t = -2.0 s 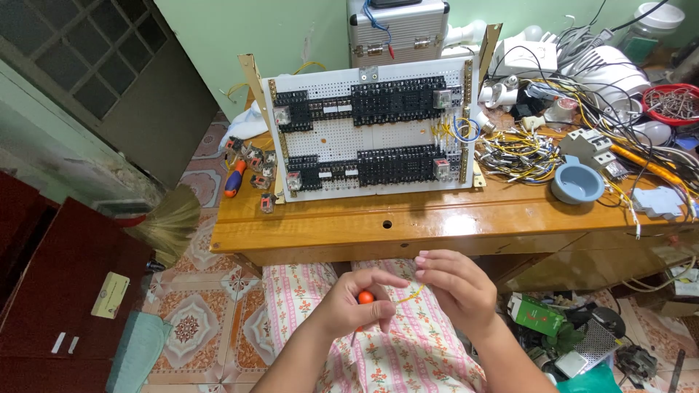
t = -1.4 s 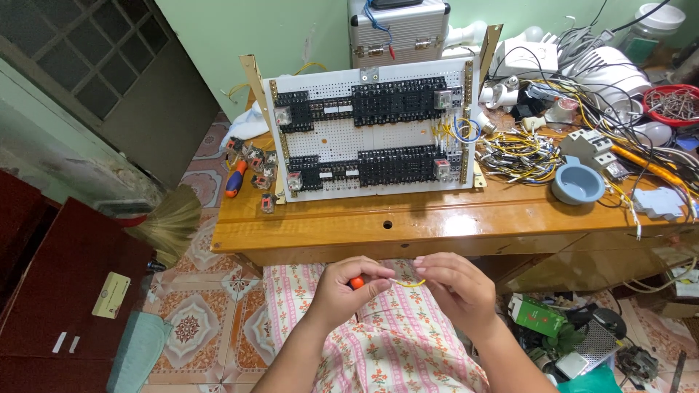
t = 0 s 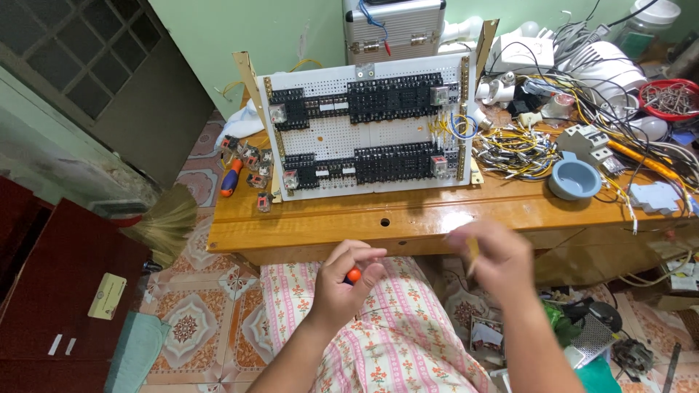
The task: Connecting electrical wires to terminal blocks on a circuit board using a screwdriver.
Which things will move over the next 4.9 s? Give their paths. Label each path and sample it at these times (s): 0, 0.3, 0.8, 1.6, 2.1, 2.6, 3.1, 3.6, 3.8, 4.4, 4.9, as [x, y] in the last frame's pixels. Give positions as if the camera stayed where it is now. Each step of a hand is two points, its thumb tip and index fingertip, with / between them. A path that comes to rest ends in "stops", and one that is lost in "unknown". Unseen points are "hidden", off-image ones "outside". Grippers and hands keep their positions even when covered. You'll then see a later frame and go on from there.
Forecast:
orange and blue screwdriver: [352, 278] [391, 374] hidden hidden [394, 258] [408, 118] hidden hidden hidden hidden hidden
short yellow wire: [473, 253] [530, 129] [526, 136] hidden hidden hidden hidden hidden hidden hidden hidden
left hand: [379, 267]/[385, 256] outside/[454, 386] outside outside [400, 270]/[414, 224] [416, 121]/[409, 102] [454, 118]/[464, 110] [476, 99]/[472, 104] [469, 103]/[482, 80] [469, 92]/[471, 76] [458, 96]/[473, 56]
right hand: [455, 243]/[453, 239] [528, 129]/[530, 126] [519, 145]/[518, 134] [454, 145]/[456, 144] [455, 150]/[459, 143] [426, 132]/[433, 130] [437, 123]/[444, 129] [439, 132]/[445, 136] [447, 154]/[453, 157] [463, 195]/[468, 198] [432, 129]/[439, 132]

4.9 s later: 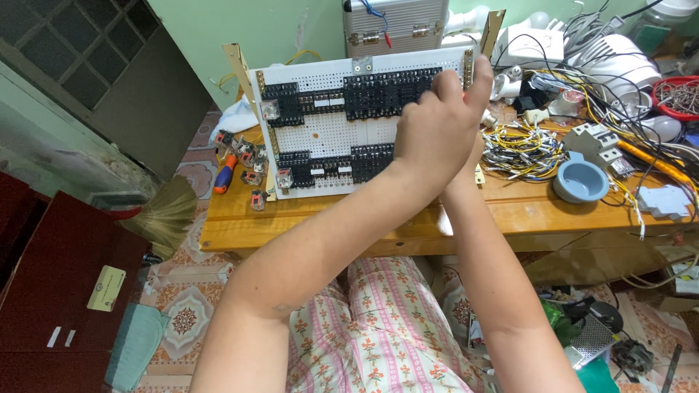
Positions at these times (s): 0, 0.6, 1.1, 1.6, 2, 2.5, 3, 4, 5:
orange and blue screwdriver: hidden [533, 367] hidden hidden hidden [368, 284] [350, 272] [438, 172] [464, 177]
left hand: [461, 102]/[479, 61] outside [503, 364]/[540, 367] [467, 358]/[512, 356] [426, 309]/[444, 301] [382, 270]/[399, 250] [358, 263]/[361, 229] [446, 170]/[445, 156] [482, 163]/[474, 150]
right hand: [434, 134]/[441, 137] [430, 137]/[436, 139] [433, 130]/[435, 129] [431, 144]/[433, 141] [458, 126]/[463, 130] [471, 137]/[470, 131] [474, 132]/[471, 127] [478, 115]/[471, 109] [464, 137]/[459, 134]

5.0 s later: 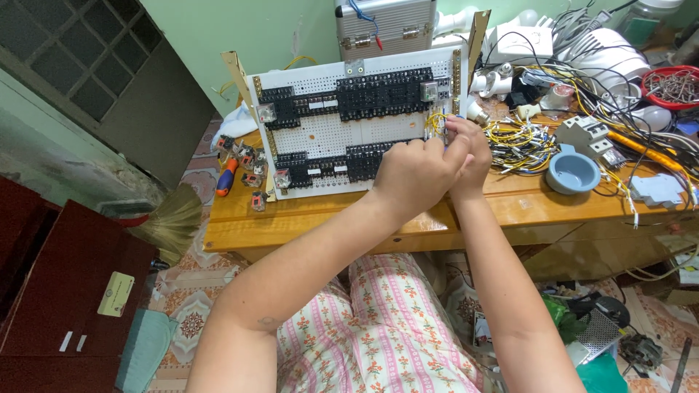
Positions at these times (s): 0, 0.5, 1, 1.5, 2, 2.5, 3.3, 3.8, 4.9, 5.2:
orange and blue screwdriver: [446, 167] [458, 169] [444, 175] [428, 182] [341, 283] [315, 259] [335, 297] [336, 310] stops
short yellow wire: hidden hidden hidden [436, 125] [420, 159] [399, 204] [385, 277] [386, 291] [378, 297] [381, 299]
left hand: [464, 153]/[456, 142] [462, 171]/[467, 157] [455, 160]/[452, 140] [445, 205]/[440, 186] [358, 283]/[346, 273] [328, 261]/[330, 245] [359, 286]/[358, 281] [364, 305]/[365, 302] [362, 304]/[366, 300] [367, 311]/[369, 312]
right hand: [450, 132]/[446, 129] [445, 135]/[446, 127] [455, 143]/[443, 133] [436, 120]/[444, 110] [425, 117]/[426, 121] [400, 198]/[406, 199] [400, 300]/[383, 299] [406, 299]/[385, 287] [396, 302]/[389, 304] [405, 288]/[397, 280]

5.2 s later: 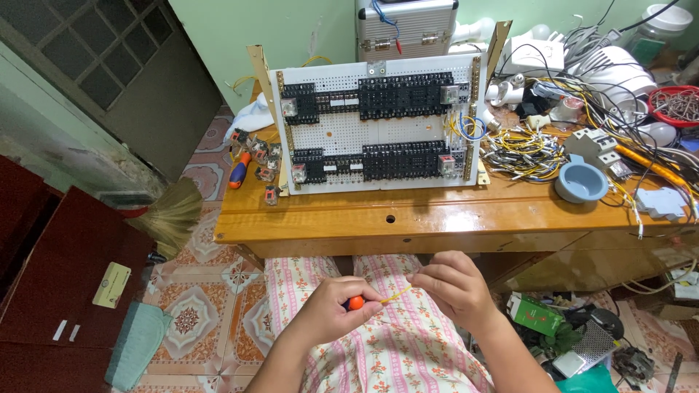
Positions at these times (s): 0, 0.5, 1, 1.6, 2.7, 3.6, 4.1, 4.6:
orange and blue screwdriver: [353, 303] [351, 295] [350, 295] [352, 290] [350, 288] [341, 288] [335, 292] [347, 297]
short yellow wire: [396, 295] [393, 287] [398, 284] [402, 277] [406, 280] [400, 289] [399, 284] [401, 296]
left hand: [382, 306]/[383, 307] [379, 296]/[383, 292] [380, 292]/[385, 284] [379, 283]/[384, 275] [381, 288]/[383, 283] [370, 288]/[366, 275] [364, 287]/[363, 292] [379, 293]/[368, 299]
right hand: [421, 285]/[413, 277] [408, 289]/[404, 282] [415, 287]/[412, 280] [427, 278]/[421, 271] [433, 275]/[426, 271] [420, 287]/[414, 282] [430, 284]/[425, 278] [410, 294]/[402, 290]

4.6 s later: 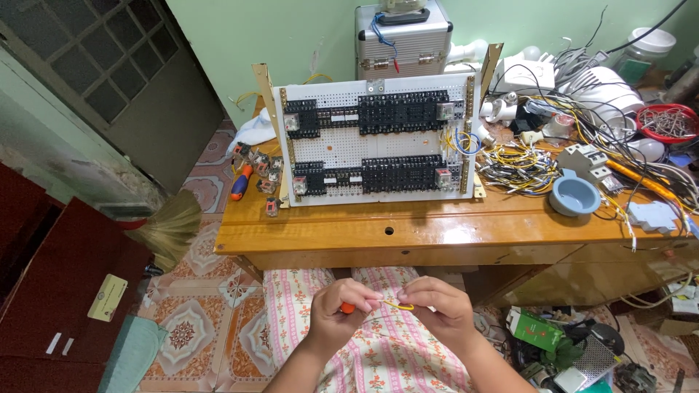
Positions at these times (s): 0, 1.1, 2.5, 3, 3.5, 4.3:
orange and blue screwdriver: [346, 308] [324, 281] [291, 275] [296, 240] [290, 246] [290, 246]
short yellow wire: [400, 307] [417, 268] hidden hidden hidden hidden
left hand: [378, 304]/[367, 309] [351, 276]/[341, 248] [294, 262]/[293, 233] [304, 226]/[285, 189] [298, 232]/[284, 199] [297, 233]/[283, 199]
right hand: [408, 305]/[401, 300] [435, 271]/[434, 267] [509, 153]/[505, 143] [469, 172]/[478, 151] [459, 183]/[475, 153] [457, 187]/[473, 157]

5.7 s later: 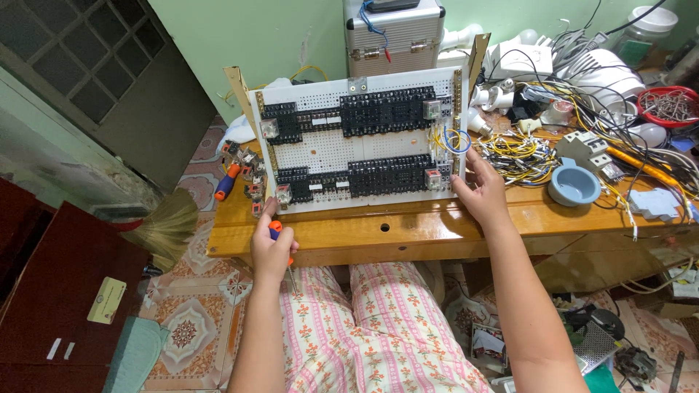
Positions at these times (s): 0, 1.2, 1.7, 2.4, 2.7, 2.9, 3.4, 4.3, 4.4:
orange and blue screwdriver: [283, 247] [306, 272] [347, 213] hidden hidden hidden hidden [365, 231] [362, 237]
left hand: [285, 238]/[275, 208] [292, 243]/[294, 226] [341, 215]/[335, 198] [443, 129]/[449, 129] [492, 124]/[496, 121] [475, 110]/[477, 114] [491, 116]/[511, 68] [344, 225]/[341, 200] [338, 230]/[337, 209]
right hand: [453, 179]/[468, 146] [453, 181]/[467, 147] [457, 171]/[481, 134] [434, 141]/[442, 145] [434, 133]/[441, 138] [434, 132]/[441, 137] [440, 123]/[445, 133] [463, 145]/[484, 122] [464, 145]/[480, 122]

